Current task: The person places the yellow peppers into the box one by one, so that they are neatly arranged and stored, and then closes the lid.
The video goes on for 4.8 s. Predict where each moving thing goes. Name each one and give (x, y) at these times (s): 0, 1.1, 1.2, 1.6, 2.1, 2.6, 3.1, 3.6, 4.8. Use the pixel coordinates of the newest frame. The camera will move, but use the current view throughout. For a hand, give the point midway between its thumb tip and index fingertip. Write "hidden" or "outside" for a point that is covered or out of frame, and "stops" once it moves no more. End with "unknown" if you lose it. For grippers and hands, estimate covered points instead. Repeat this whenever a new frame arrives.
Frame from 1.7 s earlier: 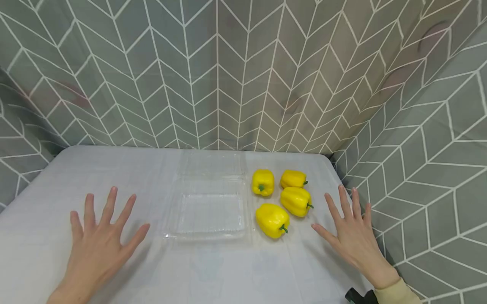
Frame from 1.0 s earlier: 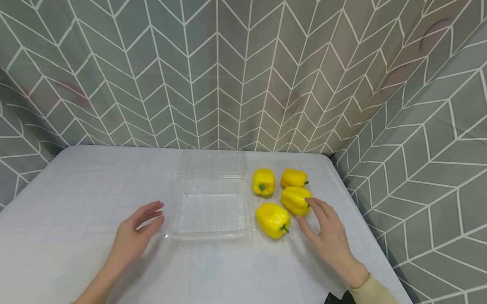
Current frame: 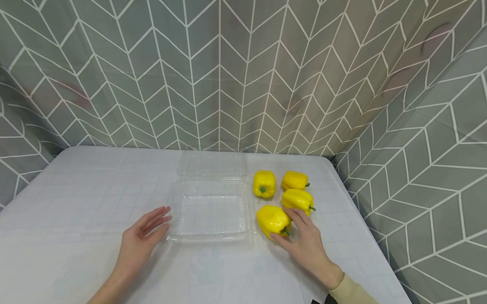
yellow bell pepper: (273, 221) (274, 206) (273, 205) (267, 201) (259, 198) (247, 197) (239, 197) (232, 200) (228, 203)
right hand: (276, 225) (281, 209) (280, 208) (274, 204) (265, 200) (253, 199) (245, 200) (238, 202) (232, 203)

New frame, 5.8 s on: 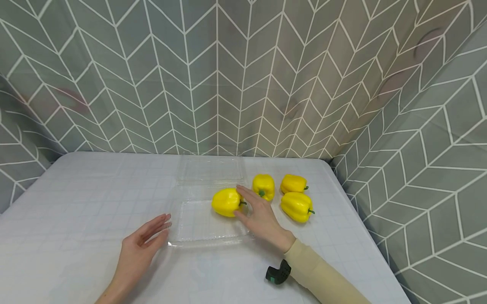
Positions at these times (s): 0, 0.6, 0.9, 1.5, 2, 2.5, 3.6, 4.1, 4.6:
right hand: (233, 201) (234, 202) (234, 202) (241, 200) (250, 202) (263, 204) (294, 204) (301, 204) (303, 205)

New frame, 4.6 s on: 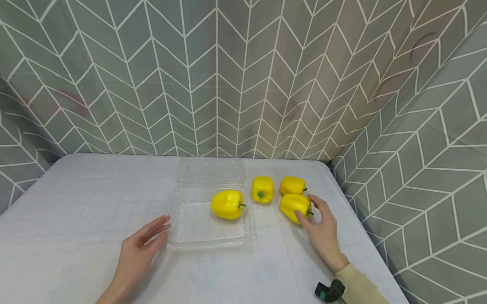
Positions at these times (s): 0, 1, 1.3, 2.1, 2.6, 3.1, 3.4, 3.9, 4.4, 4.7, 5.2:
yellow bell pepper: (295, 208) (295, 208) (296, 208) (296, 208) (295, 207) (292, 206) (288, 206) (274, 206) (261, 206) (252, 207) (236, 207)
right hand: (302, 206) (301, 208) (301, 208) (301, 209) (301, 208) (299, 208) (295, 208) (282, 208) (269, 207) (259, 208) (244, 208)

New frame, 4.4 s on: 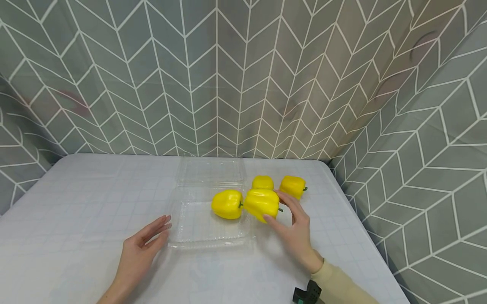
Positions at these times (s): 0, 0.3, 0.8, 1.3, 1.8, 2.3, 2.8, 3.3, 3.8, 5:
yellow bell pepper: (261, 205) (252, 206) (237, 207) (222, 208) (208, 208) (199, 209) (192, 208) (190, 209) (191, 211) (193, 206)
right hand: (269, 206) (259, 207) (244, 208) (227, 208) (212, 208) (203, 208) (196, 206) (192, 206) (192, 208) (196, 202)

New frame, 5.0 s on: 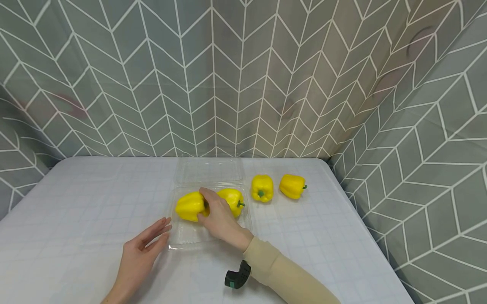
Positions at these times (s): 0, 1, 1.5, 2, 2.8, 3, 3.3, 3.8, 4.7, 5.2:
right hand: (195, 203) (195, 202) (200, 201) (212, 204) (238, 202) (245, 200) (256, 199) (262, 195) (282, 183) (293, 179)

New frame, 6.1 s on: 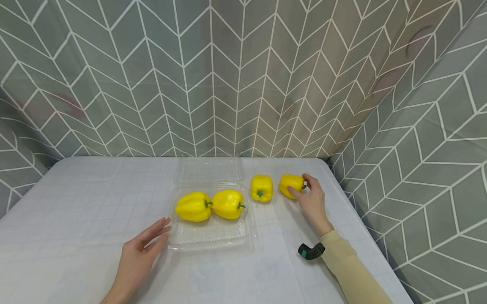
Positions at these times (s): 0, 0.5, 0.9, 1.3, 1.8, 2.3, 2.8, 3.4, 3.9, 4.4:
yellow bell pepper: (291, 186) (291, 186) (291, 186) (291, 186) (292, 186) (292, 184) (292, 179) (287, 177) (275, 181) (261, 188)

